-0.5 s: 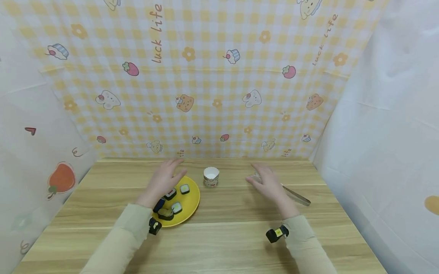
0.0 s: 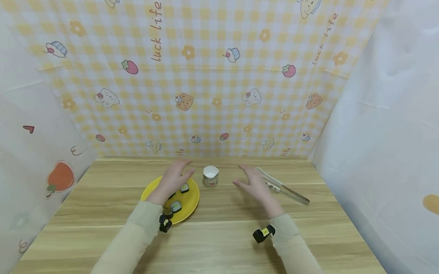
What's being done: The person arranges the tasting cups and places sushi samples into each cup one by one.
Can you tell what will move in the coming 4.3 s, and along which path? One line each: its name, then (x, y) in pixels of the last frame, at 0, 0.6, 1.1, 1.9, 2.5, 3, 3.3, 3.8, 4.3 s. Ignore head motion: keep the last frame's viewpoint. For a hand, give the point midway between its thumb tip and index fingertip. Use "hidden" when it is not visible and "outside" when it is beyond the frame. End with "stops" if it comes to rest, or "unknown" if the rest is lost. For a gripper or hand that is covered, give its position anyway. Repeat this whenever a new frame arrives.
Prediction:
stack of patterned paper cups: (211, 177) (211, 177) (211, 177) (213, 175) (213, 176) (214, 177) (214, 177) (217, 178) (221, 180)
left hand: (191, 165) (197, 166) (203, 168) (209, 171) (210, 173) (211, 174) (212, 174) (215, 176) (219, 178)
right hand: (234, 173) (224, 176) (218, 177) (212, 177) (211, 177) (213, 179) (214, 179) (216, 181) (219, 183)

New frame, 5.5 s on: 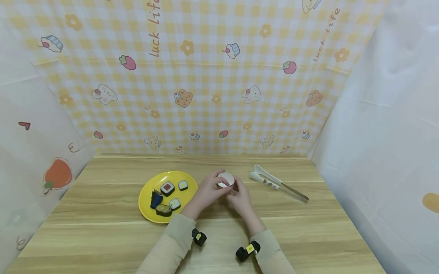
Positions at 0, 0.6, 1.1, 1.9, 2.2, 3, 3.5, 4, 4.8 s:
stack of patterned paper cups: (226, 183) (229, 185) (231, 186) (232, 188) (233, 189) (237, 187) (240, 188) (241, 190) (244, 191)
pinkish paper cup: hidden (227, 181) (229, 182) (229, 180) (228, 178) (222, 172) (218, 172) (214, 175) (213, 177)
left hand: (228, 189) (228, 191) (229, 191) (229, 187) (228, 185) (222, 177) (219, 178) (214, 180) (212, 182)
right hand: (224, 186) (226, 188) (227, 189) (228, 188) (229, 188) (235, 188) (238, 190) (240, 191) (242, 193)

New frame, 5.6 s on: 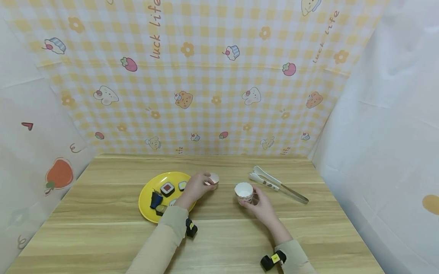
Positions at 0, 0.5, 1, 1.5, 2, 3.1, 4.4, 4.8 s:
left hand: (212, 188) (212, 186) (215, 180) (220, 180) (226, 184) (235, 194) stops

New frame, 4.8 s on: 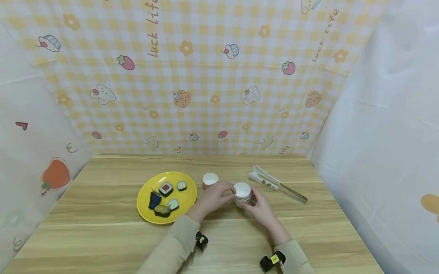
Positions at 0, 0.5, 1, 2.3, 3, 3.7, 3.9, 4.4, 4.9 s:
white patterned paper cup: (242, 190) (242, 189) (242, 189) (240, 184) (235, 176) (232, 179) stops
left hand: (234, 197) (235, 198) (235, 198) (232, 189) (229, 181) (226, 184) stops

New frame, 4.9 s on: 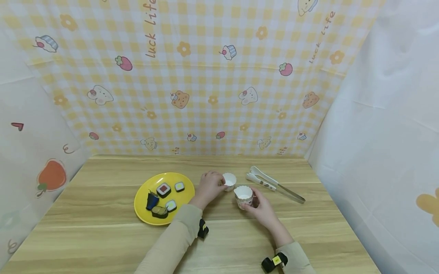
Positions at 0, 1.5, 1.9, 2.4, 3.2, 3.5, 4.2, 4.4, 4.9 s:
left hand: (224, 187) (226, 182) (227, 183) (228, 185) (230, 192) (231, 194) (235, 198) stops

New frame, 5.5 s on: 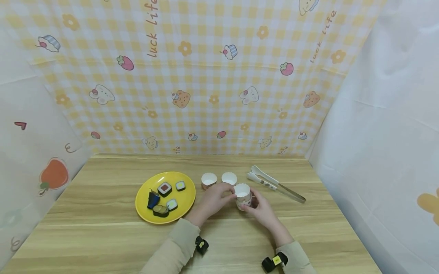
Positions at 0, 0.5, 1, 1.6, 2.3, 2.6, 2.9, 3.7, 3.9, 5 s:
white patterned paper cup: (242, 193) (240, 190) (237, 190) (232, 189) (224, 192) (221, 194) (218, 196) (213, 199) stops
left hand: (233, 196) (232, 194) (228, 194) (223, 194) (215, 196) (212, 199) (210, 201) (205, 203) stops

